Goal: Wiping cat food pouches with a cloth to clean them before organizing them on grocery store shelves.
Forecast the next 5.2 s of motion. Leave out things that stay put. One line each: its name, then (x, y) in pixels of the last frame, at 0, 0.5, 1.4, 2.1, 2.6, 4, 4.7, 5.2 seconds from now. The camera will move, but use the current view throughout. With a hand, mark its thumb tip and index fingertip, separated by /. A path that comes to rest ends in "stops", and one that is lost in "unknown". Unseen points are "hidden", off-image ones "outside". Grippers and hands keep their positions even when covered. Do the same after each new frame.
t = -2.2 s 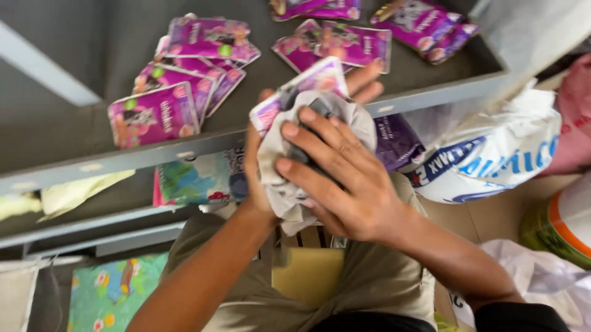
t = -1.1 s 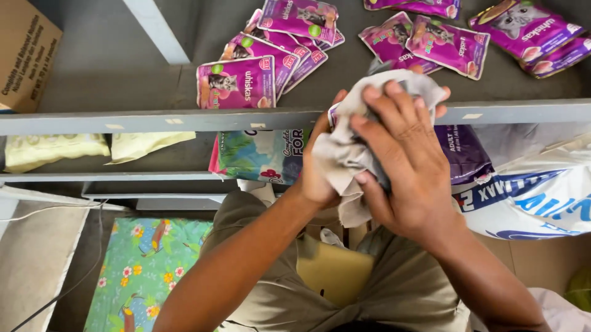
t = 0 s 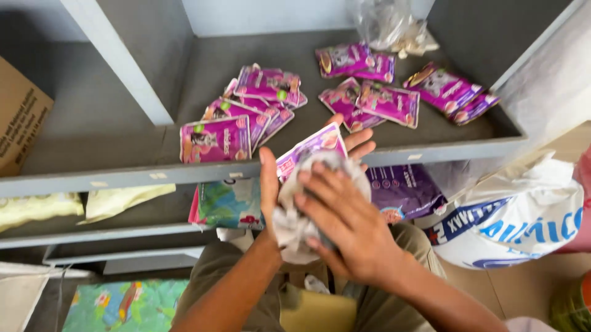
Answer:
grey striped cloth: (314, 205) (330, 176) (356, 188) (341, 219) (348, 222) (301, 192) (303, 190) (302, 186)
white-edged purple Whiskas pouch: (316, 168) (317, 154) (336, 151) (314, 155) (306, 156) (319, 154) (326, 153) (306, 151)
left hand: (259, 147)/(351, 129) (268, 134)/(343, 117) (282, 132)/(356, 100) (247, 131)/(320, 95) (230, 130)/(319, 85) (281, 133)/(335, 115) (285, 136)/(349, 117) (275, 154)/(306, 131)
right hand: (306, 227)/(302, 186) (326, 192)/(320, 152) (353, 211)/(347, 174) (345, 231)/(341, 197) (345, 236)/(338, 215) (292, 213)/(283, 179) (296, 211)/(290, 176) (299, 205)/(296, 167)

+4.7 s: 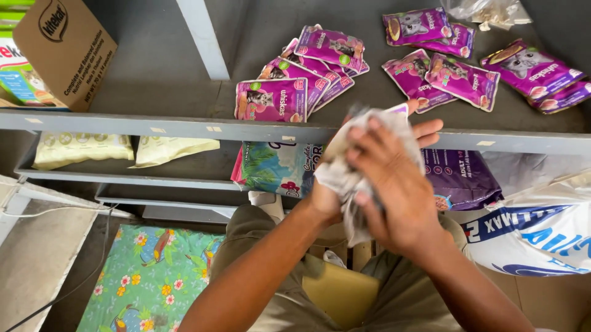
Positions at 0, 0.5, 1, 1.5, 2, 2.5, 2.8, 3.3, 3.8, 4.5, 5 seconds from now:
grey striped cloth: (360, 166) (362, 161) (365, 157) (346, 182) (376, 144) (360, 166) (363, 169) (377, 166) (429, 196) (398, 187) (345, 162)
white-edged purple Whiskas pouch: (380, 134) (360, 129) (359, 133) (358, 137) (354, 148) (365, 126) (367, 132) (388, 139) (411, 146) (372, 138) (359, 117)
left hand: (343, 110)/(410, 99) (328, 128)/(361, 109) (343, 120)/(412, 110) (326, 107)/(390, 92) (328, 118)/(357, 105) (336, 105)/(397, 92) (339, 110)/(402, 94) (350, 126)/(400, 114) (384, 159)/(359, 86) (321, 114)/(371, 85) (326, 111)/(375, 96)
right hand: (349, 186)/(349, 150) (353, 180)/(361, 140) (353, 174)/(352, 134) (338, 198)/(336, 160) (364, 156)/(369, 115) (341, 185)/(342, 147) (349, 190)/(350, 157) (361, 181)/(366, 145) (409, 186)/(432, 156) (375, 194)/(428, 143) (330, 186)/(338, 141)

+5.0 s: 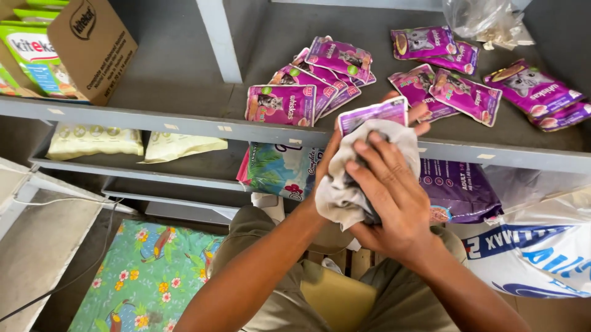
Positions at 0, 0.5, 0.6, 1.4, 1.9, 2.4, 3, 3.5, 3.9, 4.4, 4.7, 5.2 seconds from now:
grey striped cloth: (360, 175) (382, 151) (372, 164) (373, 182) (388, 156) (363, 178) (368, 165) (374, 172) (381, 157) (366, 193) (379, 195) (412, 180)
white-edged purple Whiskas pouch: (374, 131) (368, 137) (370, 125) (384, 127) (378, 141) (367, 133) (381, 133) (386, 135) (372, 150) (373, 140) (361, 141) (357, 143)
left hand: (342, 124)/(391, 111) (355, 153)/(358, 119) (339, 121)/(388, 115) (363, 158)/(362, 120) (361, 137)/(401, 117) (334, 123)/(409, 115) (353, 130)/(402, 112) (335, 119)/(391, 132) (341, 128)/(395, 128) (320, 118)/(406, 108) (305, 117)/(389, 89) (301, 114)/(388, 92)
right hand: (343, 198)/(355, 154) (363, 187)/(375, 128) (357, 198)/(361, 142) (360, 221)/(363, 174) (381, 189)/(378, 138) (355, 204)/(351, 157) (367, 196)/(363, 142) (368, 198)/(364, 151) (371, 188)/(373, 146) (349, 219)/(353, 175) (360, 219)/(368, 181) (398, 193)/(411, 161)

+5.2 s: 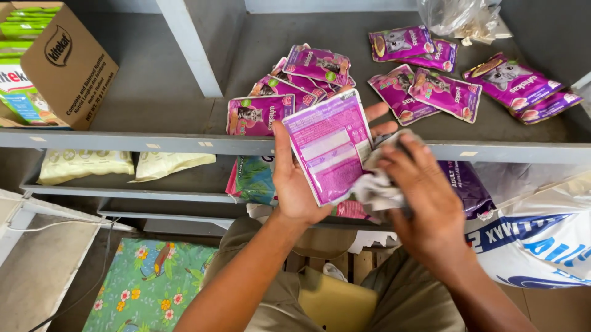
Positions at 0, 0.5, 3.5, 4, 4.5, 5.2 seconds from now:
grey striped cloth: (388, 180) (352, 170) hidden (359, 280) (373, 284) (427, 283)
white-edged purple Whiskas pouch: (331, 148) (345, 134) outside hidden hidden hidden
left hand: (273, 125)/(356, 95) (323, 132)/(363, 107) outside (384, 138)/(395, 133) (411, 216)/(403, 218) (443, 289)/(431, 257)
right hand: (377, 193)/(384, 162) (330, 201)/(333, 146) unknown

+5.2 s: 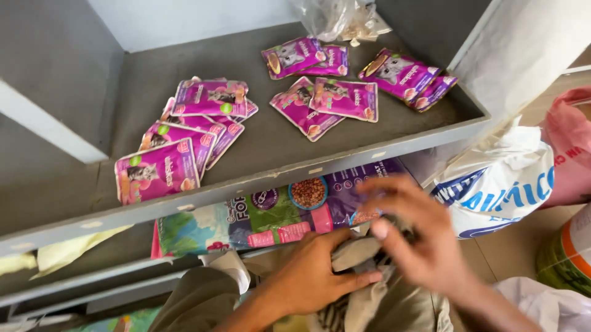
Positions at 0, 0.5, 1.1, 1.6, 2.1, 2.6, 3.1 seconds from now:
grey striped cloth: (362, 277) (339, 303) (346, 309) (358, 277) (368, 213) (357, 184) (368, 166)
gold-edged purple Whiskas pouch: (294, 56) (295, 53) (302, 107) (294, 112) (316, 89) (327, 190) (300, 181)
purple Whiskas pouch: (328, 61) (342, 77) (353, 91) (335, 94) (329, 95) (318, 97) (318, 97)
left hand: (375, 280)/(362, 249) (357, 305)/(335, 278) (359, 293)/(340, 270) (355, 267)/(349, 239) (347, 208)/(333, 170) (294, 187)/(325, 182) (298, 180)/(303, 162)
right hand: (370, 220)/(360, 206) (293, 70)/(294, 40) (309, 127)/(304, 95) (293, 116)/(332, 108) (325, 99)/(329, 28) (343, 192)/(356, 120) (383, 168)/(366, 160)

